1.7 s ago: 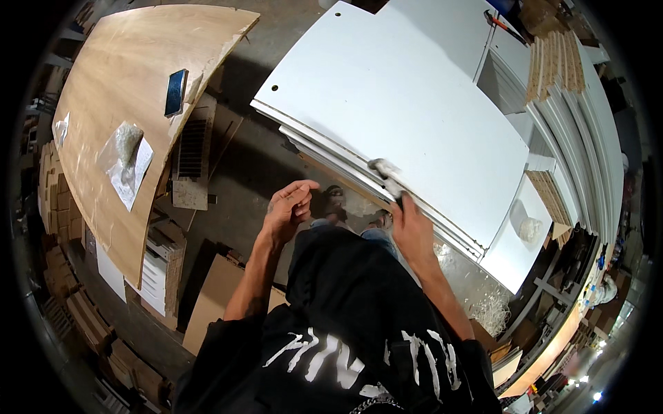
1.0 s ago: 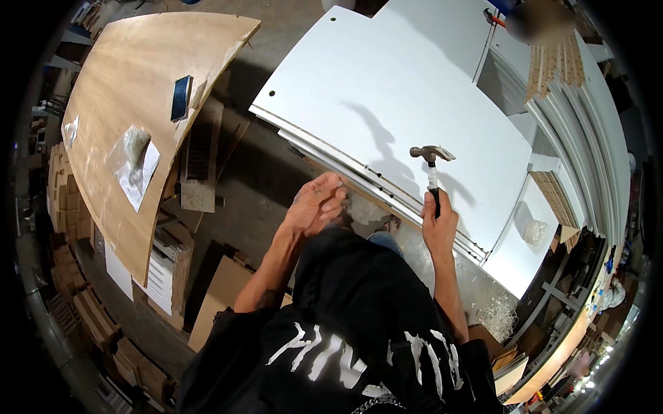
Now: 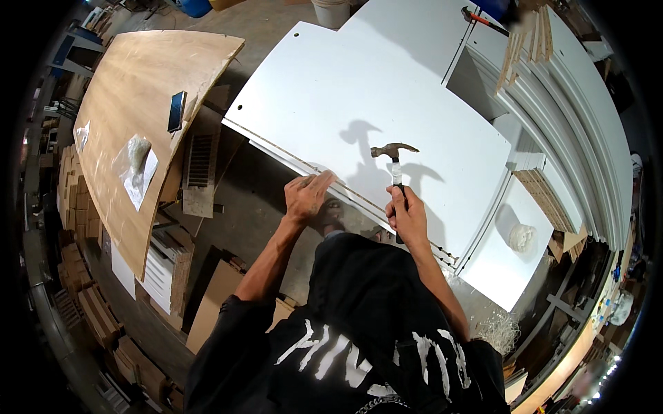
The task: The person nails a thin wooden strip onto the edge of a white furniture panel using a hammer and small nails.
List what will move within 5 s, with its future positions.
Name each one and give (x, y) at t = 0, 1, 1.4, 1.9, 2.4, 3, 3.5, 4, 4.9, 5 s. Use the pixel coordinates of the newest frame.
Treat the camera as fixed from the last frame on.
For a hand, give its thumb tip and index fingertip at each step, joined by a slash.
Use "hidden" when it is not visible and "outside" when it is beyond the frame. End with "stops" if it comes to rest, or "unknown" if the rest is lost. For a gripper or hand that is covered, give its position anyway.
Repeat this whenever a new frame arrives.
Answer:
claw hammer with black and white handle: (397, 177) (401, 178) (401, 179) (382, 190) (367, 189) (359, 194) (463, 258) (482, 290) (469, 278) (467, 276)
left hand: (333, 179)/(330, 174) (325, 183)/(329, 175) (322, 185)/(330, 173) (305, 181)/(307, 178) (287, 201)/(295, 210) (286, 198)/(296, 201) (376, 234)/(384, 229) (431, 239)/(428, 235) (428, 244)/(428, 234) (428, 244)/(427, 233)
right hand: (394, 189)/(387, 195) (397, 188)/(390, 195) (398, 189)/(390, 196) (380, 206)/(388, 200) (363, 208)/(372, 199) (361, 210)/(373, 207) (455, 272)/(454, 278) (474, 303)/(472, 305) (465, 293)/(466, 292) (463, 291)/(465, 290)

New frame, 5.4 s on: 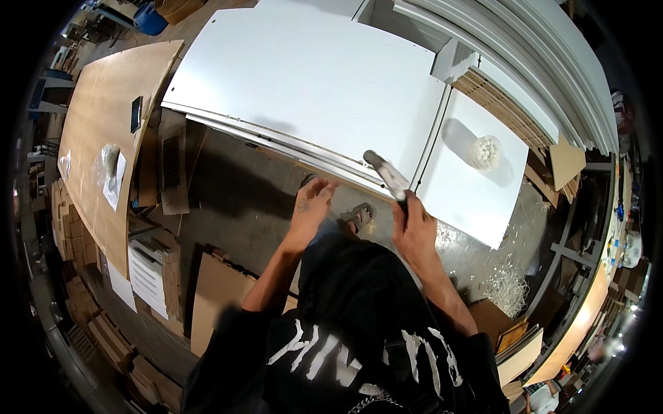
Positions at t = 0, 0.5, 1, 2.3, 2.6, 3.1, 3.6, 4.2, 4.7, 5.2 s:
claw hammer with black and white handle: (395, 183) (392, 181) (389, 180) (440, 218) (425, 207) (397, 187) (405, 195) (440, 216) (415, 184) (427, 172)
large white notched furniture panel: (308, 85) (308, 85) (308, 85) (308, 85) (308, 85) (308, 85) (308, 85) (308, 85) (298, 91) (310, 100)
left hand: (330, 189)/(337, 189) (294, 201)/(304, 204) (311, 192)/(318, 187) (373, 176)/(373, 170) (372, 181)/(376, 171) (323, 181)/(321, 175) (290, 175)/(288, 172) (355, 189)/(379, 175) (321, 182)/(329, 154) (173, 102)/(173, 109)
right hand: (391, 202)/(402, 195) (395, 199)/(404, 195) (393, 197)/(401, 194) (434, 233)/(436, 235) (420, 225)/(425, 225) (399, 206)/(406, 199) (405, 214)/(414, 206) (419, 218)/(415, 220) (397, 184)/(401, 176) (405, 177)/(411, 174)

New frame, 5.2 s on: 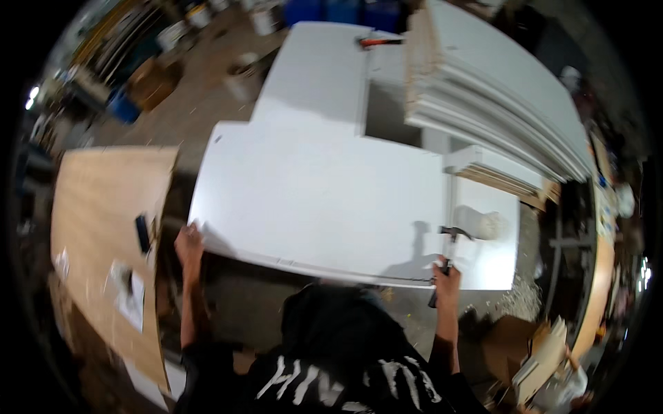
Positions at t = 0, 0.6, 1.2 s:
claw hammer with black and white handle: (449, 257) (460, 280) (581, 244)
large white notched furniture panel: (323, 202) (338, 205) (465, 134)
left hand: (190, 224)/(190, 231) (181, 182)/(183, 202) (227, 98)/(224, 113)
right hand: (433, 266)/(436, 261) (443, 292)/(446, 294) (566, 243)/(566, 239)

